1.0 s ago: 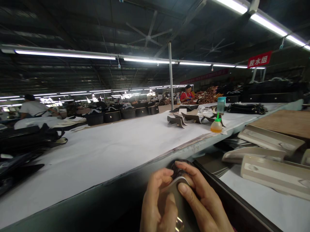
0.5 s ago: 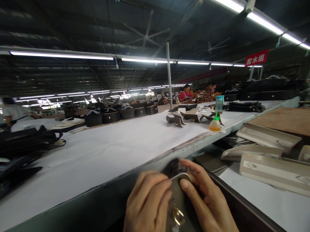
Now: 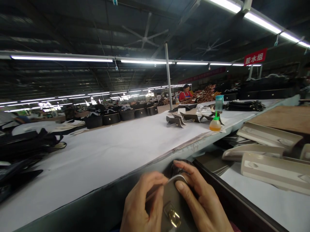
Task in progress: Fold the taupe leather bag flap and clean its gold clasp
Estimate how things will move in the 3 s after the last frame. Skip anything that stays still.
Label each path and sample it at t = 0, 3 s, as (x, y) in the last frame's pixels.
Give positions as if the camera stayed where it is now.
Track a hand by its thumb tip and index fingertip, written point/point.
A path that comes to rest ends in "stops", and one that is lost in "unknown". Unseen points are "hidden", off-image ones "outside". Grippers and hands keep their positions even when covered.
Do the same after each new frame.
left hand: (157, 185)/(163, 179) (158, 157)/(152, 146)
right hand: (178, 180)/(173, 164) outside

